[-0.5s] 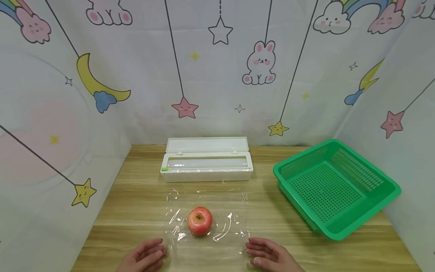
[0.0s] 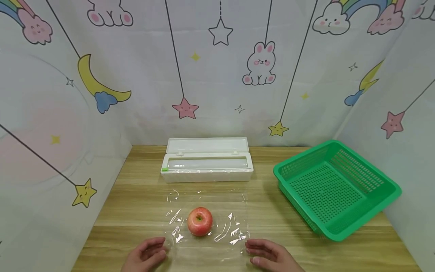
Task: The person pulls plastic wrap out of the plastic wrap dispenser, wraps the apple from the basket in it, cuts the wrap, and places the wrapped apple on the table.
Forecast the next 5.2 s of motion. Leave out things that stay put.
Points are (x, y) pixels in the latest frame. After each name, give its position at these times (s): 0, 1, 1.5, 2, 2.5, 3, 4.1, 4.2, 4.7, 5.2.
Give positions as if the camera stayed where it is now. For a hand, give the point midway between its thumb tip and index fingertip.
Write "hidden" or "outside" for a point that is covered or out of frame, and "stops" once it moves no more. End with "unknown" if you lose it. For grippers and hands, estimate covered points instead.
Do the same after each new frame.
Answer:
clear plastic wrap sheet: (207, 224) (207, 223) (207, 222) (206, 217) (206, 215) stops
left hand: (163, 243) (168, 249) (169, 250) (164, 237) (162, 226) (166, 217) (166, 212) (166, 212) (166, 211) (162, 210)
right hand: (248, 248) (248, 245) (247, 245) (245, 239) (242, 227) (241, 214) (240, 205) (234, 206) (198, 235) (200, 230)

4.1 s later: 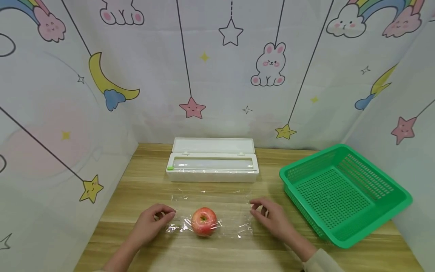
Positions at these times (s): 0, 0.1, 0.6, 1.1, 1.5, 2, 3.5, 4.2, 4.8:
red apple: (205, 221) (205, 221) (203, 222) (204, 221) (203, 221) (205, 221) (206, 216) (205, 212) (204, 209)
clear plastic wrap sheet: (210, 216) (210, 216) (210, 213) (210, 213) (210, 213) (211, 210) (211, 208) stops
left hand: (171, 211) (171, 211) (171, 210) (167, 208) (175, 205) (198, 225) (198, 217) (200, 209) (199, 207)
right hand: (245, 206) (239, 208) (203, 235) (204, 230) (204, 229) (205, 227) (205, 214) (207, 209) (207, 209)

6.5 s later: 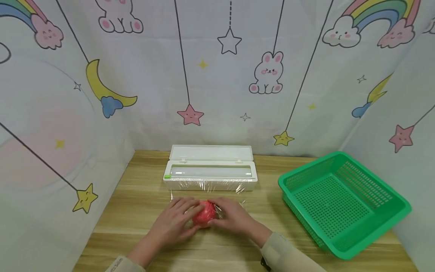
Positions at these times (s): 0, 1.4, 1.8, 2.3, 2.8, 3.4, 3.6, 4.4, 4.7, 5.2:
red apple: (204, 213) (206, 210) (206, 209) (206, 208) (207, 204) (207, 201) stops
clear plastic wrap sheet: (207, 208) (209, 206) (208, 205) (208, 205) (209, 202) (210, 200) stops
left hand: (199, 214) (198, 210) (200, 209) (202, 206) (203, 201) (203, 199) stops
right hand: (205, 210) (208, 202) (207, 202) (209, 199) stops

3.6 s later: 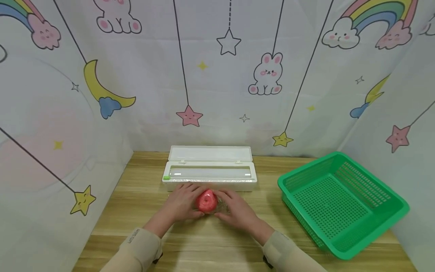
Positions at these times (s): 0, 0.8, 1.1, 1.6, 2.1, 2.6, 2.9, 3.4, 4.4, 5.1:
left hand: (203, 199) (205, 199) (205, 199) (205, 199) (203, 199) (202, 198) (202, 199) (199, 198) (188, 196) (168, 179)
right hand: (211, 201) (211, 201) (211, 201) (211, 201) (211, 200) (212, 199) (213, 199) (213, 198) (209, 196) (206, 194)

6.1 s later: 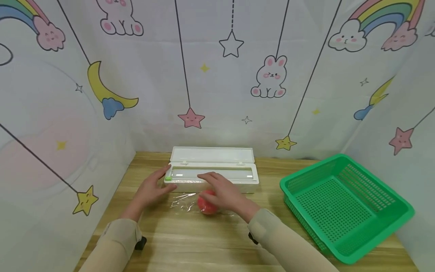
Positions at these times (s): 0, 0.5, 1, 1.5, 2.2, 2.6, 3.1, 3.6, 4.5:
right hand: (196, 184) (192, 185) (183, 185) (173, 181) (168, 179) (167, 180) (167, 179) (166, 178) (170, 177)

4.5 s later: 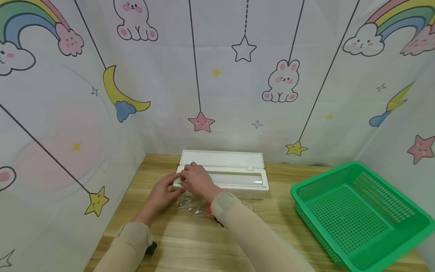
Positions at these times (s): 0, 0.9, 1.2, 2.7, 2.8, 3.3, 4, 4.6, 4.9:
green slide cutter of the wrap dispenser: (179, 182) (192, 183) (195, 182) (218, 184) (219, 184) (222, 184) (235, 185) (243, 185) (244, 185)
right hand: (179, 179) (191, 181) (194, 181) (217, 182) (218, 182) (221, 183) (234, 183) (240, 183) (242, 184)

